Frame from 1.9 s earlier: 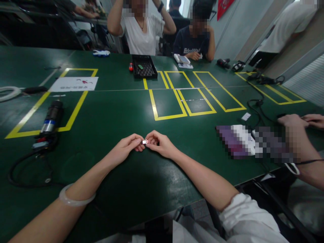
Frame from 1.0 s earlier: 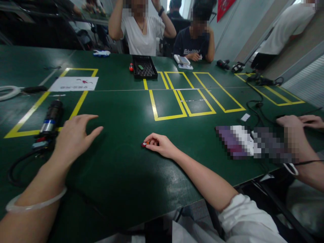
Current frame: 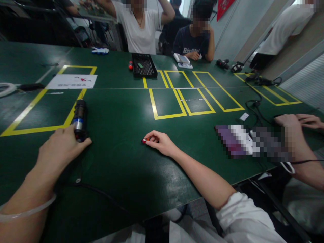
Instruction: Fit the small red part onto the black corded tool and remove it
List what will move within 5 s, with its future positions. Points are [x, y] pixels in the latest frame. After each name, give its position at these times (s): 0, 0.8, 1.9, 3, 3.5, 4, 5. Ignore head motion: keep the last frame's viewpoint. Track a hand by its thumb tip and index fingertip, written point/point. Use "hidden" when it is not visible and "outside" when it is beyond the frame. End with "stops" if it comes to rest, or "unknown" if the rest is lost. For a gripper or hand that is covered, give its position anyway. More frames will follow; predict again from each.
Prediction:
black corded electric screwdriver: [79, 122] [130, 126] [127, 129] [110, 126] [50, 122] [47, 123] [39, 126]
small red part: [144, 141] [146, 138] [134, 144] [110, 144] [50, 138] [81, 140] [142, 144]
left hand: [92, 134]/[75, 131] [138, 147]/[130, 129] [135, 150]/[128, 132] [117, 142]/[107, 128] [62, 133]/[46, 129] unknown
right hand: [146, 143]/[145, 140] [147, 140]/[148, 136] [137, 146]/[136, 146] [144, 148]/[140, 148] [145, 149]/[142, 150] [145, 149]/[141, 150] [142, 148]/[144, 143]

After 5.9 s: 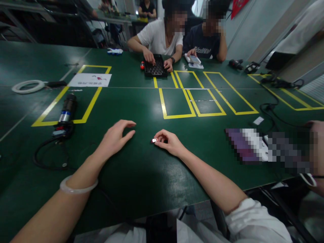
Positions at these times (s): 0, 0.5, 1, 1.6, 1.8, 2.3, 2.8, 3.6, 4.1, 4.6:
black corded electric screwdriver: [66, 115] [66, 114] [90, 116] [144, 125] [143, 126] [143, 127] [144, 124] [90, 114] [74, 113] hidden
small red part: [154, 140] [154, 141] [154, 141] [156, 139] [152, 141] [148, 141] [149, 140] [88, 129] [75, 128] hidden
left hand: [135, 132]/[135, 126] [79, 127]/[63, 124] [103, 130]/[88, 122] [147, 146]/[140, 127] [150, 147]/[142, 128] [151, 147]/[143, 128] [150, 141]/[143, 124] [98, 126]/[87, 117] [82, 126]/[69, 123] unknown

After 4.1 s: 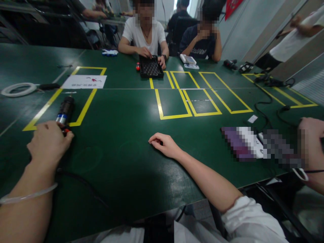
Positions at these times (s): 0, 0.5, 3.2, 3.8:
black corded electric screwdriver: [64, 115] hidden hidden [133, 127]
small red part: [66, 131] hidden [145, 140] [147, 141]

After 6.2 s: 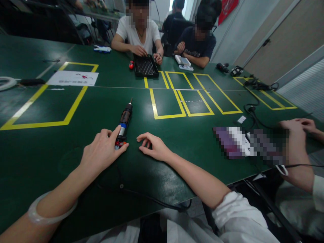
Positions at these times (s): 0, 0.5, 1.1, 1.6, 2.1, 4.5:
black corded electric screwdriver: [124, 125] [60, 118] [17, 120] [7, 120] [7, 120] [65, 119]
small red part: [123, 143] [60, 135] [27, 136] [34, 124] [135, 145] [135, 144]
left hand: [128, 142]/[121, 126] [72, 130]/[55, 121] [39, 135]/[13, 135] [46, 126]/[39, 124] [134, 145]/[139, 132] [81, 135]/[68, 127]

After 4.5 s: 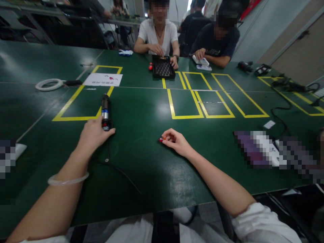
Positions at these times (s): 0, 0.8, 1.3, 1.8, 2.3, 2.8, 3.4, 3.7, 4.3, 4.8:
black corded electric screwdriver: [106, 113] [159, 124] [159, 124] [161, 123] [142, 119] [95, 111] [87, 109] stops
small red part: [161, 140] [162, 140] [161, 140] [161, 139] [138, 135] [94, 125] [90, 123] [112, 127] [150, 134] [161, 141]
left hand: [115, 128]/[105, 121] [160, 146]/[157, 127] [161, 145]/[157, 127] [163, 142]/[158, 125] [142, 135]/[136, 121] [99, 124]/[86, 115] [98, 124]/[87, 121] [92, 121]/[79, 121] [150, 136]/[151, 134] [160, 139]/[160, 139]

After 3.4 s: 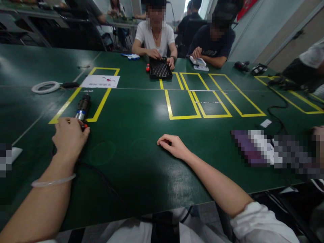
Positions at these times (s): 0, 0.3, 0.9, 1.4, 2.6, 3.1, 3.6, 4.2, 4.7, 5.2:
black corded electric screwdriver: [82, 112] [81, 113] [82, 113] [82, 113] [82, 113] [82, 113] [110, 118] [154, 126] [155, 125] [149, 123]
small red part: [86, 126] [108, 129] [146, 135] [157, 142] [156, 143] [156, 143] [156, 140] [159, 140] [158, 140] [147, 140]
left hand: [93, 126]/[83, 124] [87, 123]/[74, 124] [145, 138]/[147, 136] [156, 141]/[156, 140] [148, 137]/[145, 129] [91, 128]/[76, 122] unknown

